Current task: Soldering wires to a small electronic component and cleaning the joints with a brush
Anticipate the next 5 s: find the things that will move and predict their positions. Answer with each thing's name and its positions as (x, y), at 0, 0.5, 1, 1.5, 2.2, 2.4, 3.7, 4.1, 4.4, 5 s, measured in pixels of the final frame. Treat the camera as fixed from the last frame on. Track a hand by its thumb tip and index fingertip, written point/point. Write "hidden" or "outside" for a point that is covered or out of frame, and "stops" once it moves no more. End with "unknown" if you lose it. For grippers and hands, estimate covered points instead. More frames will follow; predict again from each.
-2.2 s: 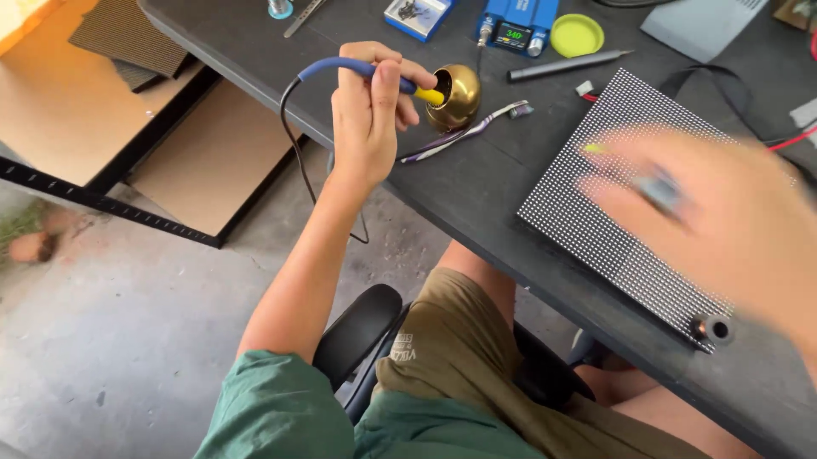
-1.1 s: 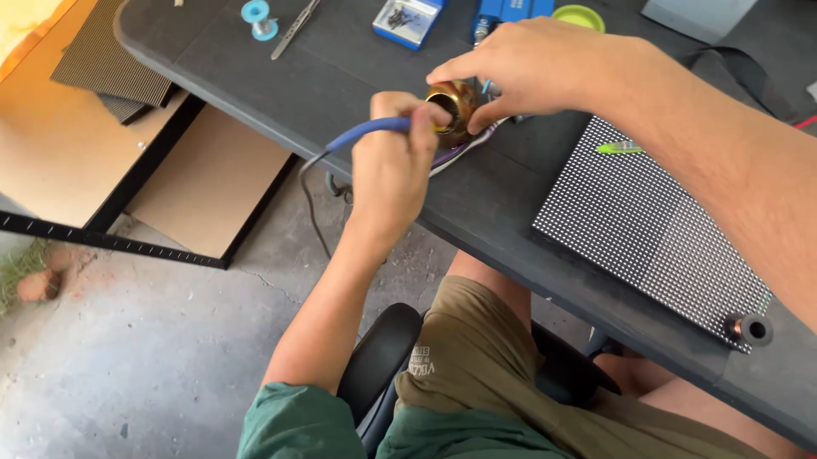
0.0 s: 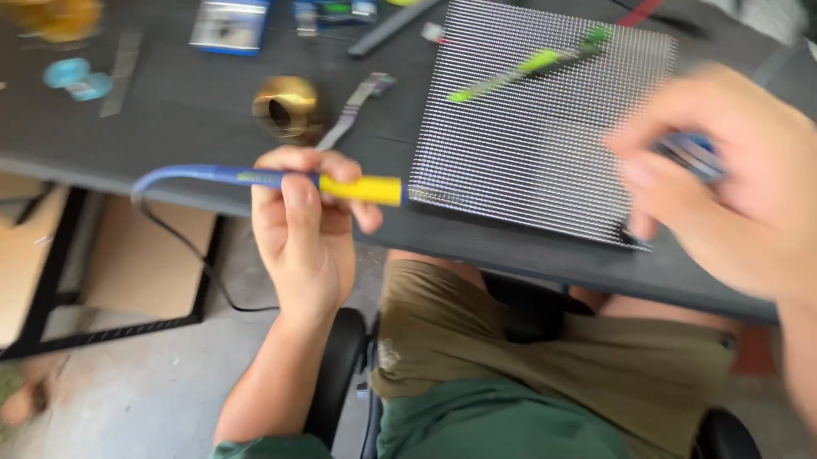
blue and yellow soldering iron: (319, 185) (590, 188) (595, 215) (614, 198) (599, 199) (600, 198) (614, 212) (612, 214) (618, 219) (617, 220)
blue spool of solder wire: (691, 157) (756, 256) (731, 258) (709, 255) stops
left hand: (295, 183)/(313, 166) (585, 179)/(577, 175) (615, 246)/(623, 230) (666, 230)/(636, 207) (645, 217)/(631, 199) (646, 215)/(632, 200) (652, 222)/(644, 213) (650, 220)/(644, 211) (656, 221)/(648, 211) (658, 225)/(647, 211)
right hand: (630, 152)/(617, 147) (711, 242)/(720, 240) (687, 238)/(696, 240) (677, 225)/(677, 228) (667, 222)/(671, 227) stops

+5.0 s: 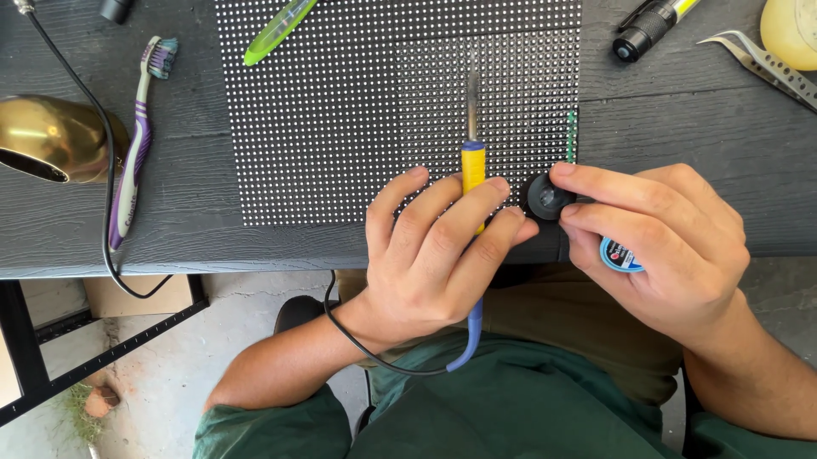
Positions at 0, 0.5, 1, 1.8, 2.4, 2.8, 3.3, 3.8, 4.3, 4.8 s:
blue and yellow soldering iron: (475, 229) (435, 240) (345, 226) (366, 232) (373, 230) (372, 234) (369, 234) (368, 232) (374, 230) (376, 229)
blue spool of solder wire: (623, 252) (631, 258) (615, 277) (614, 276) (602, 274) (592, 279) (599, 273) (585, 270) stops
left hand: (535, 226)/(518, 206) (463, 243)/(469, 250) (322, 238)/(339, 212) (363, 244)/(365, 226) (372, 246)/(372, 228) (372, 247)/(376, 231) (369, 249)/(373, 232) (369, 246)/(374, 228) (375, 245)/(379, 228) (377, 244)/(376, 226)
right hand: (573, 197)/(575, 215) (583, 205)/(581, 215) (560, 246)/(587, 250) (555, 251)/(575, 252) (547, 244)/(585, 252) (548, 242)/(574, 257) (552, 242)/(565, 240) (549, 219)/(547, 222) stops

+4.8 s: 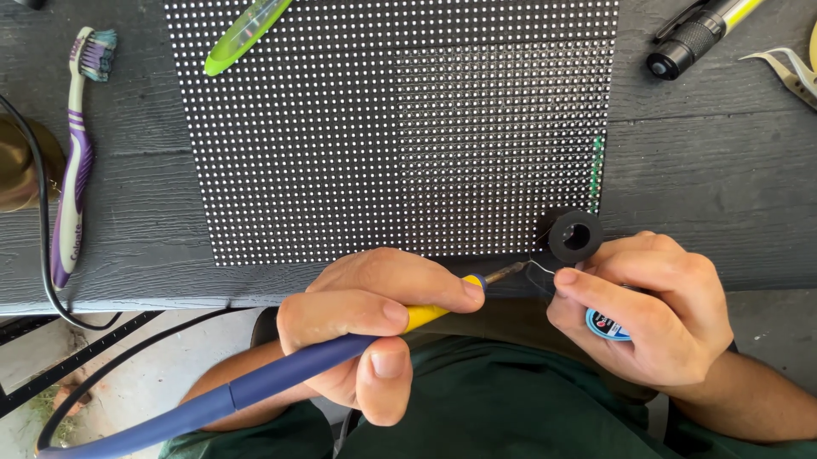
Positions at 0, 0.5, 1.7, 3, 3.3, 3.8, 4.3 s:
blue and yellow soldering iron: (389, 324) (389, 323) (391, 325) (402, 336) (396, 340) stops
blue spool of solder wire: (610, 321) (613, 323) (608, 322) (799, 195) stops
perforated curved metal tweezers: (798, 77) (798, 77) (798, 77) (798, 77) (798, 77) (814, 93) outside
left hand: (392, 345)/(390, 319) (390, 346)/(387, 320) (396, 342)/(399, 321) (399, 353)/(392, 323) (391, 357)/(388, 325) stops
right hand: (572, 256)/(569, 270) (575, 256)/(575, 271) (575, 255)/(571, 273) (756, 148)/(798, 160) outside outside outside

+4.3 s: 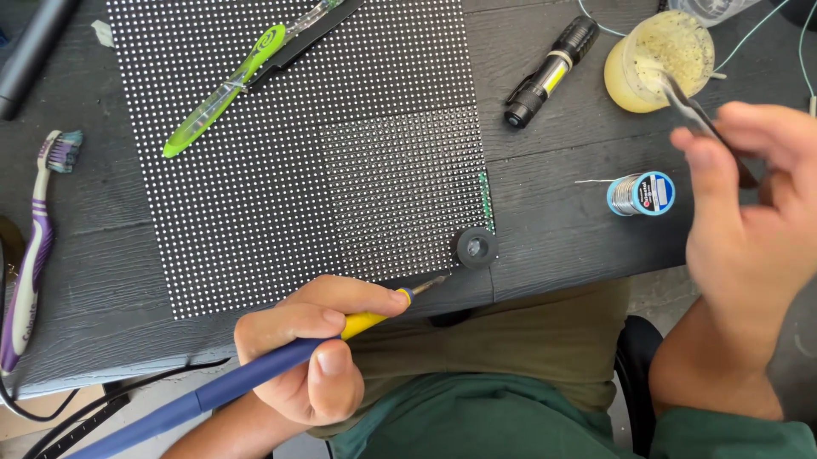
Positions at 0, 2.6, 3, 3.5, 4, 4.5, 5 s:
blue and yellow soldering iron: (327, 333) (233, 416) (256, 430) (262, 426) (286, 389) (307, 386) (294, 381)
perforated curved metal tweezers: (710, 130) hidden hidden hidden hidden hidden (630, 146)
black curved tweezers: (306, 40) (306, 40) (306, 40) (294, 56) (470, 99) (519, 204) (567, 308)
lime green pen: (250, 66) (250, 66) (250, 66) (250, 66) (367, 106) (315, 84) (306, 104)
left hand: (326, 345)/(324, 324) (262, 422)/(261, 392) (275, 443)/(281, 408) (284, 436)/(289, 401) (296, 396)/(300, 366) (321, 389)/(319, 364) (303, 387)/(307, 363)
right hand: (695, 140)/(717, 133) (580, 259)/(565, 218) (266, 136)/(234, 105) (271, 93)/(260, 81) (458, 126)/(435, 121) (383, 95)/(341, 80) (557, 344)/(538, 308)

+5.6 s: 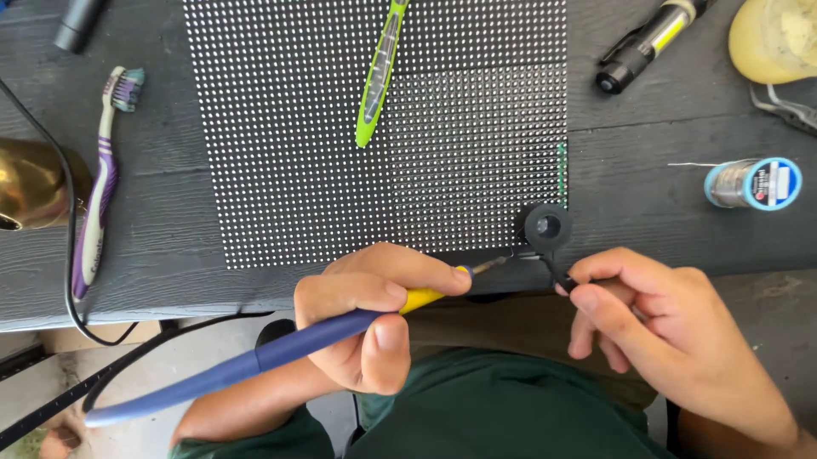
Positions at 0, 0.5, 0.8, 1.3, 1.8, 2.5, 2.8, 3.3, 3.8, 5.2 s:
black curved tweezers: (569, 284) (550, 275) stops
left hand: (392, 321)/(395, 299) (394, 312)/(391, 294) (394, 312)/(396, 295) (399, 312)/(396, 292) (397, 309)/(394, 289) (397, 310)/(389, 289) (391, 310)/(388, 292) (397, 312)/(399, 290) (394, 310)/(391, 292) (382, 315)/(379, 296)
right hand: (583, 296)/(571, 298) (567, 291)/(554, 294) stops

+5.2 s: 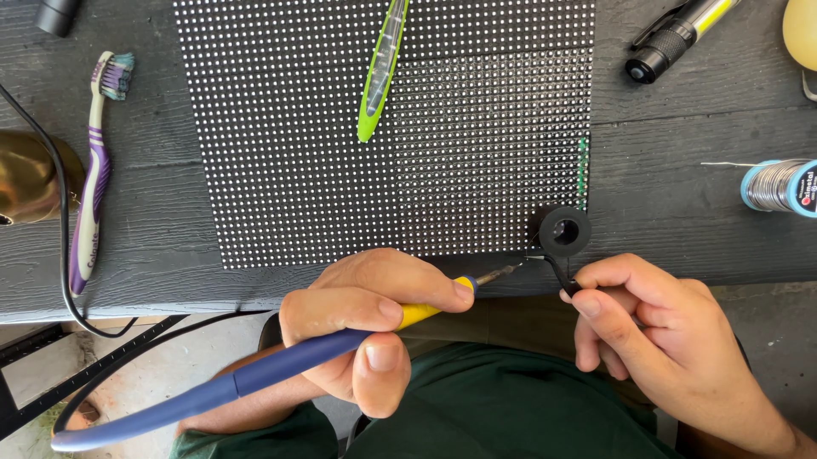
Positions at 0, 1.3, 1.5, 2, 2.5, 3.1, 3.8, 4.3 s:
blue and yellow soldering iron: (380, 323) (390, 325) (389, 326) (381, 329) (370, 338) outside outside outside
black curved tweezers: (571, 287) (571, 289) (571, 289) (571, 288) (572, 288) (569, 327) outside outside
left hand: (384, 338)/(381, 317) (394, 341)/(391, 317) (391, 341)/(394, 318) (384, 344)/(387, 321) (369, 350)/(380, 327) outside outside outside
right hand: (586, 300)/(575, 302) (585, 303)/(574, 305) (585, 302)/(575, 304) (586, 302)/(575, 304) (584, 303)/(577, 305) (591, 341)/(579, 349) outside outside

